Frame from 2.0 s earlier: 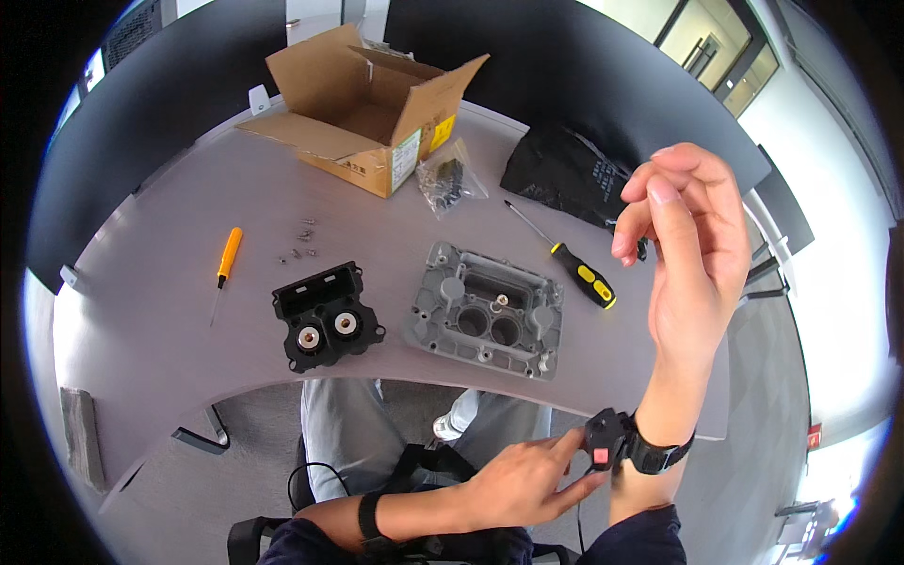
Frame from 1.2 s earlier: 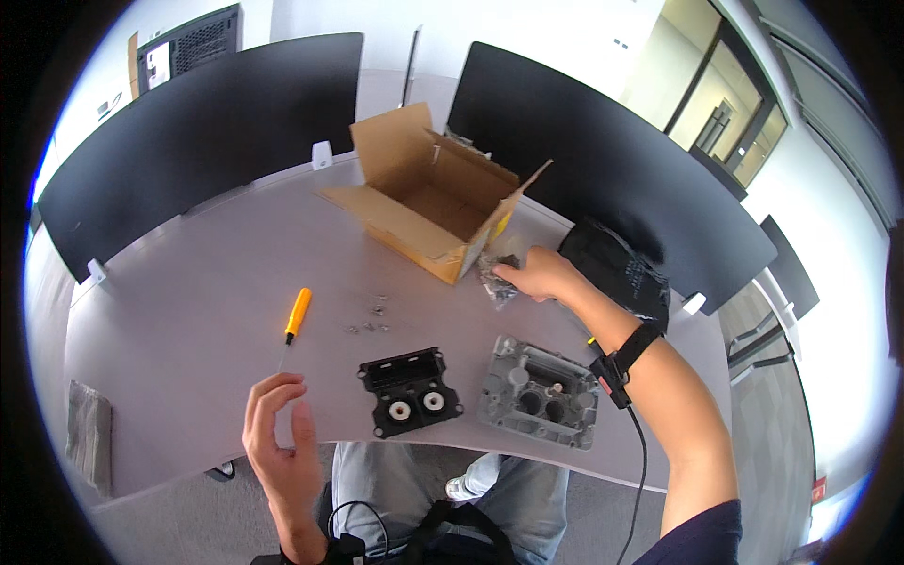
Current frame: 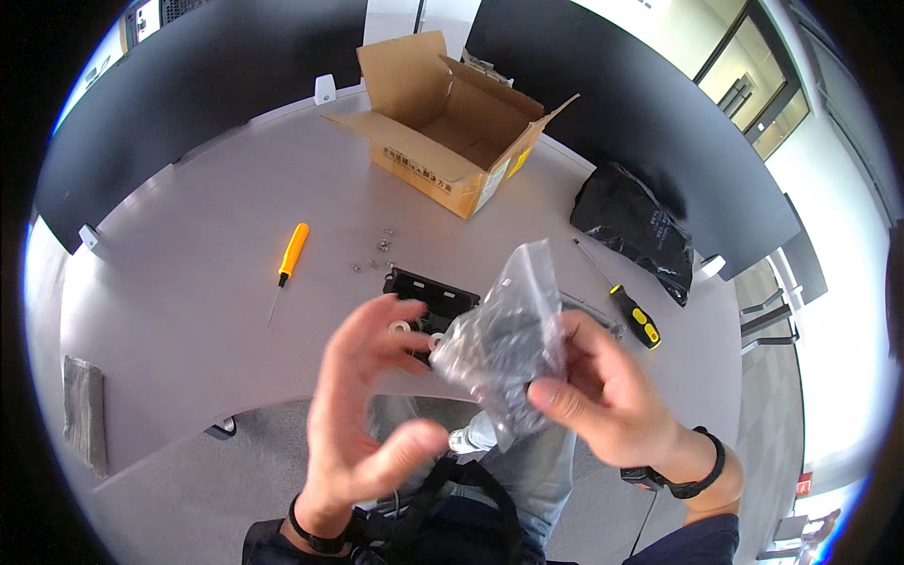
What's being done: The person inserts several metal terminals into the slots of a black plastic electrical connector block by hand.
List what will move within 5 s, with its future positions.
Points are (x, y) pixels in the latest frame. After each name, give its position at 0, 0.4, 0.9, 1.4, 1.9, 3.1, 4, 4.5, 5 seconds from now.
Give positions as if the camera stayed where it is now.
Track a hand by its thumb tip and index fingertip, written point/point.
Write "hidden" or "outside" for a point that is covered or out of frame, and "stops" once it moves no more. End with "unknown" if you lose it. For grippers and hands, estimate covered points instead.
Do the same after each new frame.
clear plastic zip bag: (506, 343) (479, 435) (516, 477) (526, 483) (532, 488) (507, 377) (285, 186) (295, 176) (296, 184)
small black perforated insert: (517, 370) (469, 436) (511, 470) (523, 480) (535, 490) (505, 383) (274, 202) (309, 128) (348, 216)
bunch of metal terminals: (460, 353) (431, 439) hidden hidden hidden (445, 332) (305, 230) (262, 196) (260, 201)
left hand: (472, 436)/(397, 300) (486, 464)/(477, 405) (509, 489)/(488, 443) (530, 519)/(518, 510) (521, 502)/(506, 507) (471, 386)/(477, 327) (249, 164)/(284, 175) (259, 165)/(281, 164) (253, 166)/(275, 173)
right hand: (538, 385)/(526, 334) (527, 444)/(528, 437) (521, 495)/(528, 488) (528, 510)/(542, 504) (545, 490)/(560, 492) (550, 431)/(562, 387) (270, 182)/(299, 182) (327, 117)/(337, 142) (360, 199)/(383, 194)

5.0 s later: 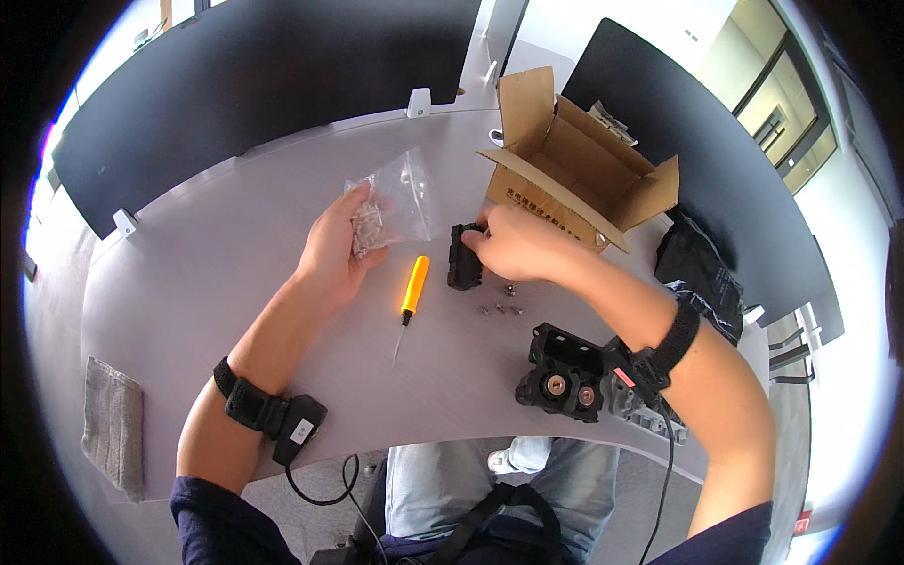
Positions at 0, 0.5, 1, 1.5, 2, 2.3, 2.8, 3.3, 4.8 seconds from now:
clear plastic zip bag: (391, 206) (407, 208) (431, 261) (431, 265) (433, 261) (438, 249) (445, 233) (454, 240) (366, 208)
small black perforated insert: (465, 256) (430, 234) stops
bunch of metal terminals: (369, 226) (381, 228) (410, 251) (430, 288) (450, 301) stops
left hand: (352, 182)/(376, 193) (375, 190)/(392, 189) (426, 234)/(423, 219) (424, 240)/(417, 221) (420, 232)/(414, 215) (431, 228)/(427, 206) (424, 230)/(441, 188) (422, 231)/(440, 201) (336, 162)/(364, 143)
right hand: (471, 236)/(488, 231) (476, 224)/(482, 206) (484, 255)/(482, 229) (468, 283)/(475, 241) (489, 347)/(466, 277) (487, 334)/(477, 281) (480, 329)/(486, 292) (473, 337)/(477, 304) (510, 313)/(510, 285)

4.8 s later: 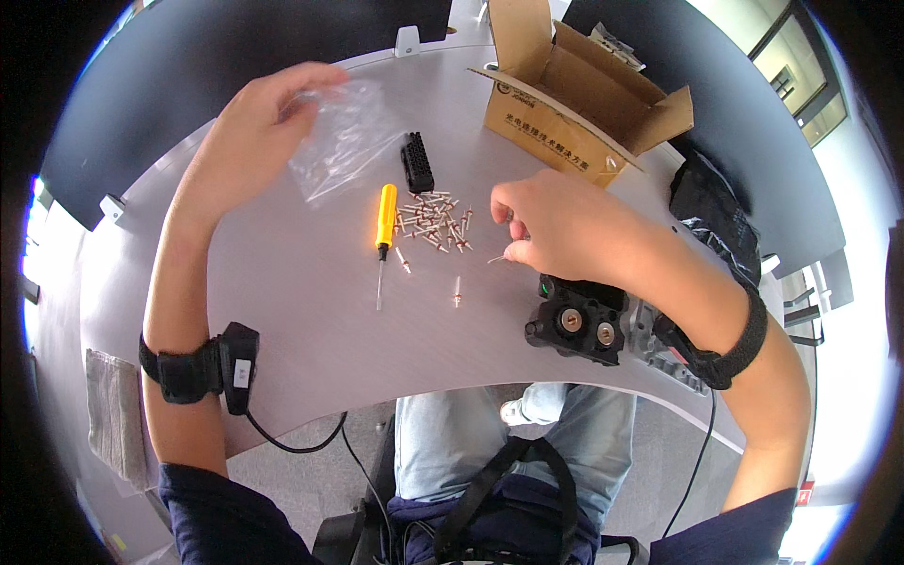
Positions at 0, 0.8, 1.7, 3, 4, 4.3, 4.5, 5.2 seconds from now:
clear plastic zip bag: (343, 138) hidden (299, 170) stops
black connector block with two barrels: (576, 321) (576, 321) (576, 321) (562, 330) (568, 340) (570, 342) (571, 343) (568, 352)
metal terminal pin with red ring: (499, 260) hidden (641, 367) (632, 262) (656, 275) (629, 311) (611, 332) (643, 294)
left hand: (310, 97)/(339, 75) (353, 138)/(369, 122) (501, 312)/(492, 204) (519, 315)/(511, 270) (530, 334)/(522, 276) (535, 331)/(527, 278) (536, 331)/(524, 281) (554, 346)/(531, 297)
right hand: (512, 245)/(510, 214) (545, 223)/(543, 209) (649, 371)/(652, 362) (639, 234)/(632, 257) (661, 286)/(655, 283) (623, 325)/(633, 307) (609, 341)/(621, 317) (642, 288)/(647, 278)

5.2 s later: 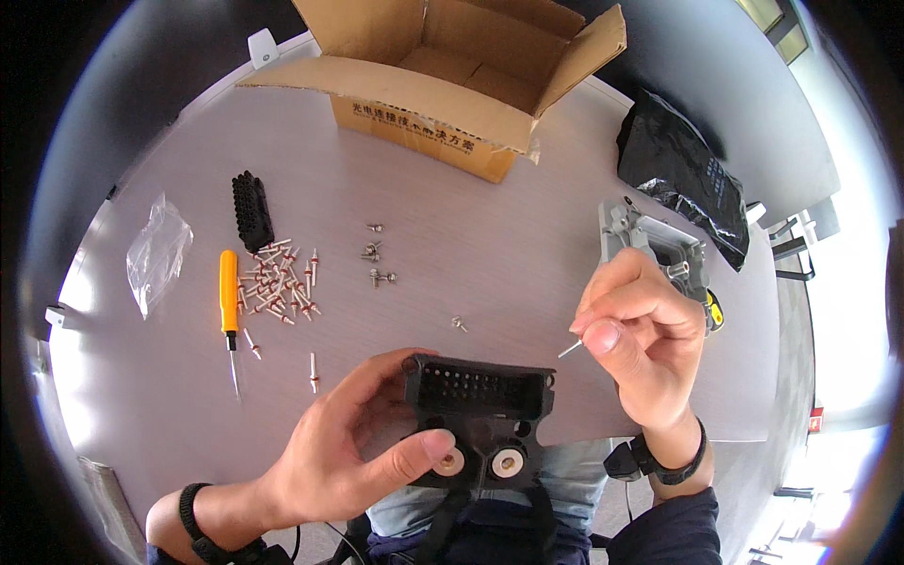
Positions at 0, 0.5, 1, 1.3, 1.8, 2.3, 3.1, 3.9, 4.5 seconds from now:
black connector block with two barrels: (477, 422) (440, 389) (446, 403) (409, 392) (387, 380) (391, 368) (413, 384) (462, 373) (454, 353)
metal terminal pin with red ring: (572, 347) (580, 347) (570, 387) (545, 368) hidden hidden (548, 370) hidden hidden
left hand: (443, 435)/(425, 350) (398, 426)/(405, 374) (409, 435)/(432, 438) (401, 423)/(364, 380) (378, 416)/(320, 365) (371, 404)/(319, 358) (411, 419)/(359, 395) (438, 432)/(419, 372) (433, 416)/(412, 370)
right hand: (572, 336)/(578, 321) (588, 326)/(586, 320) (557, 362)/(554, 355) (555, 331)/(544, 337) (443, 483)/(453, 372) (456, 446)/(472, 372) (447, 430)/(479, 369) (471, 440)/(509, 380) (589, 311)/(563, 284)

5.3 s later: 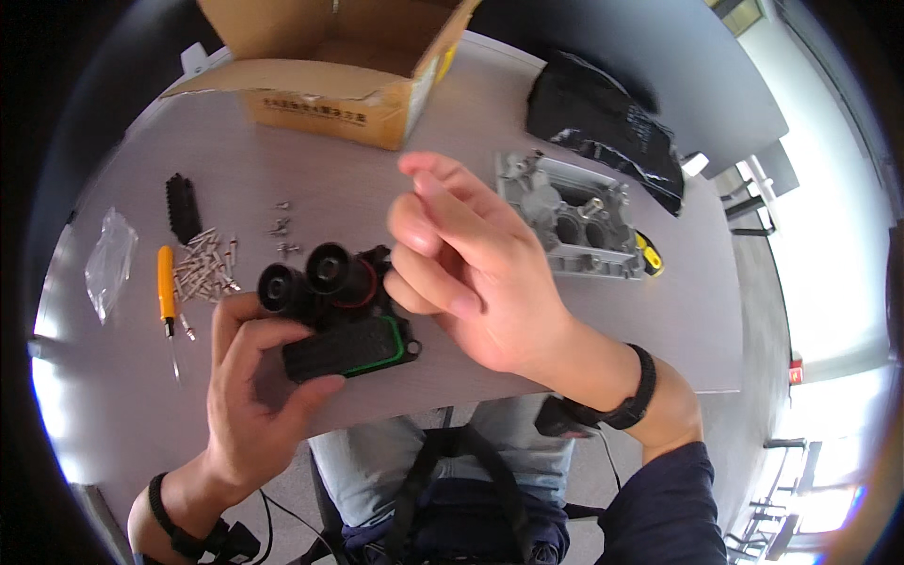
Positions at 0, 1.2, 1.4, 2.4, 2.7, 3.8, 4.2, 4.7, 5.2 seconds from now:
black connector block with two barrels: (339, 318) (346, 327) (335, 308) (340, 313) (336, 311) (342, 292) (340, 291) (350, 286) (347, 283)
metal terminal pin with red ring: hidden (417, 297) (403, 282) (397, 307) (381, 316) (386, 281) (373, 284) (363, 279) (357, 288)
metal terminal pin with red ring: hidden hidden hidden hidden hidden (245, 355) (259, 356) (364, 262) (362, 287)
left hand: (331, 379)/(300, 329) (358, 401)/(315, 337) (344, 385)/(300, 324) (348, 385)/(308, 324) (346, 383)/(307, 322) (261, 334)/(257, 305) (247, 350)/(256, 332) (310, 229)/(327, 194) (342, 296)/(343, 268)
right hand: (446, 176)/(416, 158) (414, 297)/(413, 266) (413, 295)/(392, 266) (400, 313)/(378, 294) (390, 330)/(370, 299) (380, 359)/(376, 222) (378, 359)/(372, 222) (370, 348)/(378, 227) (364, 350)/(378, 225)

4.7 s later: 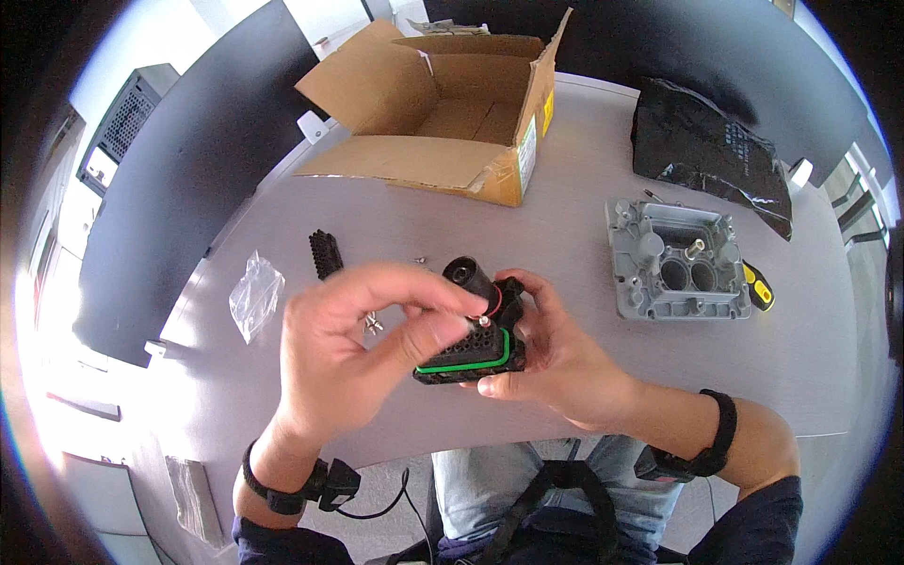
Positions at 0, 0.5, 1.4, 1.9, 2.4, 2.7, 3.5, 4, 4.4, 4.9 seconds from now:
metal terminal pin with red ring: (470, 319) (478, 332) (497, 335) (491, 338) (487, 339) stops
metal terminal pin with red ring: hidden hidden hidden (348, 321) (341, 318) (340, 286) (479, 351) (467, 345) (474, 351) (470, 353)
left hand: (430, 291)/(442, 263) (461, 339)/(463, 316) (344, 336)/(341, 317) (354, 326)/(353, 320) (344, 324)/(345, 309) (357, 289)/(357, 278) (454, 360)/(458, 339) (441, 341)/(436, 308) (442, 357)/(443, 338) (438, 359)/(446, 337)

